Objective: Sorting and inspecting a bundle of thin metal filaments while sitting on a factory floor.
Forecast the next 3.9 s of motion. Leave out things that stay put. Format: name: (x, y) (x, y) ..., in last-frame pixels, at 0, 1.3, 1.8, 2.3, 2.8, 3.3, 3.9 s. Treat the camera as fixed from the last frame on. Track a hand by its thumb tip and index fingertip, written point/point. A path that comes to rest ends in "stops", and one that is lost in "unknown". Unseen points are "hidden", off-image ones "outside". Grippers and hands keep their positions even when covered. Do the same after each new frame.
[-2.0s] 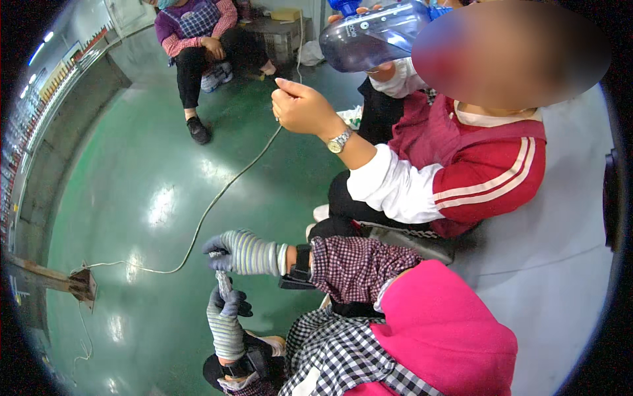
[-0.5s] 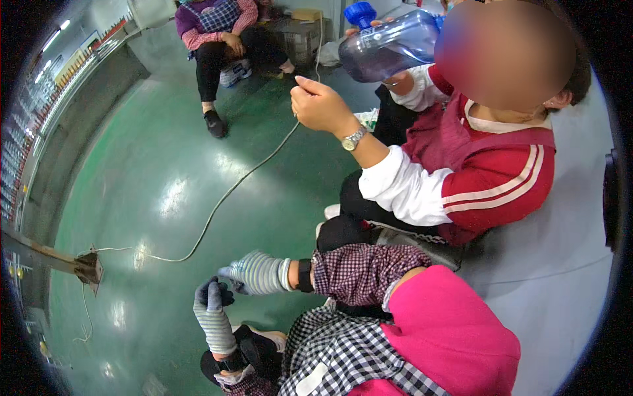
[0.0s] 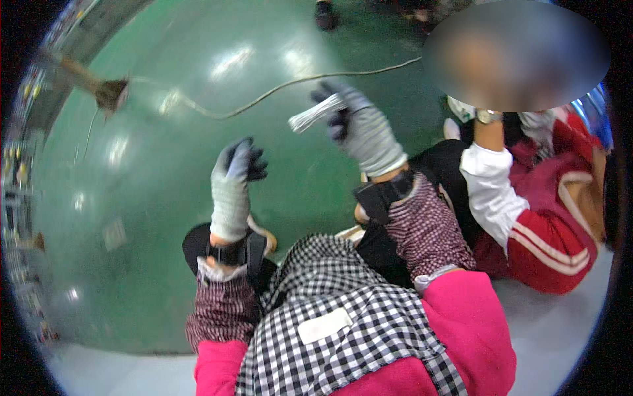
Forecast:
bundle of thin silver metal filaments: (316, 113) (283, 133) (278, 149) (286, 153) (287, 161) (298, 153) (268, 148)
left hand: (246, 147)/(249, 140) (238, 139)/(272, 132) (226, 138)/(266, 129) (249, 138)/(281, 136) (254, 141)/(280, 141) (267, 143)/(300, 154) (248, 151)/(279, 148)
right hand: (336, 92)/(314, 94) (309, 104)/(291, 105) (275, 142)/(275, 120) (275, 171)/(278, 115) (278, 185)/(275, 126) (295, 128)/(301, 128) (294, 125)/(294, 130)

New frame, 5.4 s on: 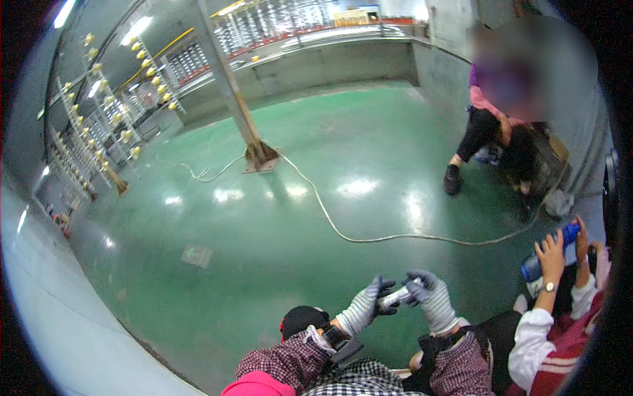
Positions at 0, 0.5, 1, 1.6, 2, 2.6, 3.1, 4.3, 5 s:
left hand: (379, 277)/(398, 285) (390, 282)/(389, 279) (415, 317)/(410, 308) (416, 320)/(410, 312) (416, 319)/(411, 312) (413, 317)/(407, 311) (418, 312)/(412, 306) stops
right hand: (405, 288)/(404, 278) (396, 308)/(398, 297) (372, 349)/(373, 339) (374, 348)/(374, 342) (374, 346)/(374, 340) (374, 344)/(373, 339) (378, 339)/(375, 337) (370, 337)/(362, 334) (376, 343)/(375, 343)

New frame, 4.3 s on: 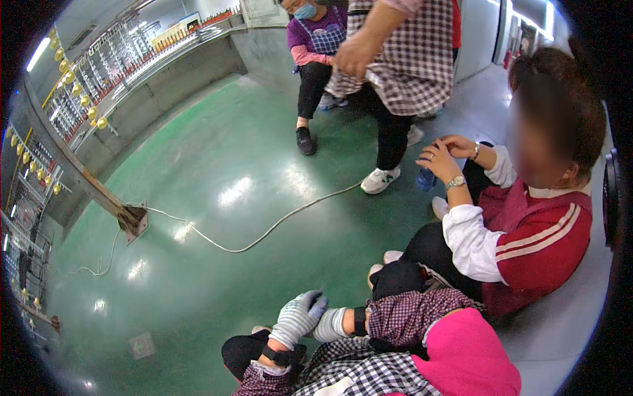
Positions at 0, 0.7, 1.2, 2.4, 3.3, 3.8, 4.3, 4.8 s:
left hand: (324, 301)/(317, 294) (324, 300)/(317, 294) (324, 301)/(317, 294) (323, 301)/(315, 294) (317, 300)/(313, 293) (305, 292)/(299, 281) (289, 282)/(284, 274) (294, 296)/(289, 289)
right hand: (309, 335)/(302, 335) (319, 336)/(319, 335) (319, 335)/(316, 336) (312, 337)/(307, 336) (307, 337)/(302, 336) (304, 326)/(302, 325) (313, 258)/(309, 252) (409, 173)/(406, 171)

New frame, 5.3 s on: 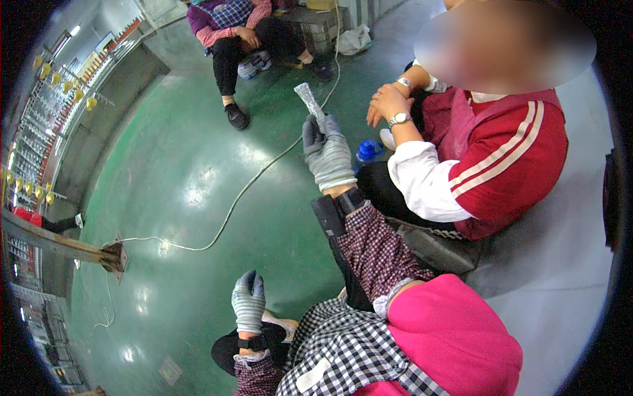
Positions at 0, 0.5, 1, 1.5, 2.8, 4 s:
bundle of thin silver metal filaments: (312, 106) (313, 100) (321, 57) stops
striped work glove with grey fingers: hidden hidden hidden hidden (214, 261) (236, 244)
left hand: (258, 279)/(253, 273) (257, 281)/(251, 276) (260, 276)/(255, 272) (208, 238)/(225, 223) (183, 246)/(198, 212) (222, 211)/(234, 197)
right hand: (332, 117)/(325, 116) (333, 115)/(327, 111) (317, 115)/(308, 116) (213, 234)/(215, 232) (206, 212)/(213, 210) (220, 201)/(219, 207)

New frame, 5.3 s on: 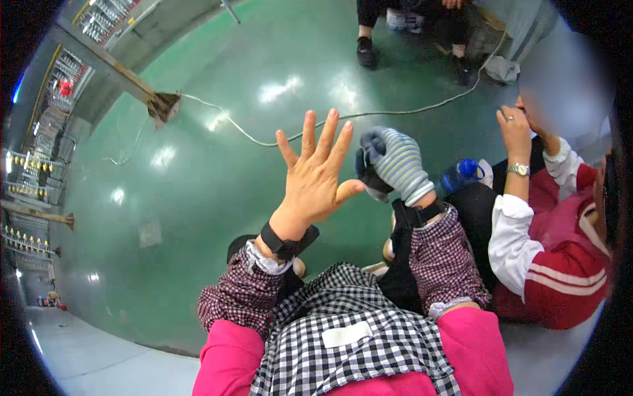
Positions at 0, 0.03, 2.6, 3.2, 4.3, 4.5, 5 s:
striped work glove with grey fingers: (370, 176) (367, 179) (343, 207) (320, 208) (329, 205) (329, 204) (320, 212)
left hand: (367, 184)/(342, 125) (364, 182)/(338, 125) (257, 291)/(231, 286) (87, 325)/outside (106, 314)/(88, 262) (120, 323)/(143, 308) (150, 310)/(226, 359)
right hand: (366, 144)/(371, 137) (361, 147)/(366, 140) (336, 184)/(333, 175) (314, 194)/(315, 183) (319, 195)/(320, 185) (318, 190)/(319, 178) (309, 199)/(308, 187)

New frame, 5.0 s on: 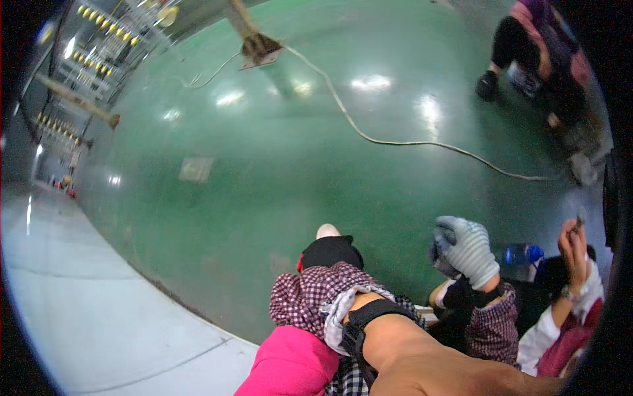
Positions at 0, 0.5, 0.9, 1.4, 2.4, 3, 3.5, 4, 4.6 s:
striped work glove with grey fingers: (442, 254) (441, 244) (433, 247) (425, 264) (435, 281) (430, 279) (433, 281) (419, 275) (421, 279)
right hand: (439, 236)/(442, 222) (441, 239)/(446, 234) (432, 244)/(438, 244) (423, 263)/(430, 261) (433, 263)/(436, 250) (428, 266)/(432, 253) (430, 269)/(433, 256) (419, 271)/(427, 267) (417, 271)/(423, 261)

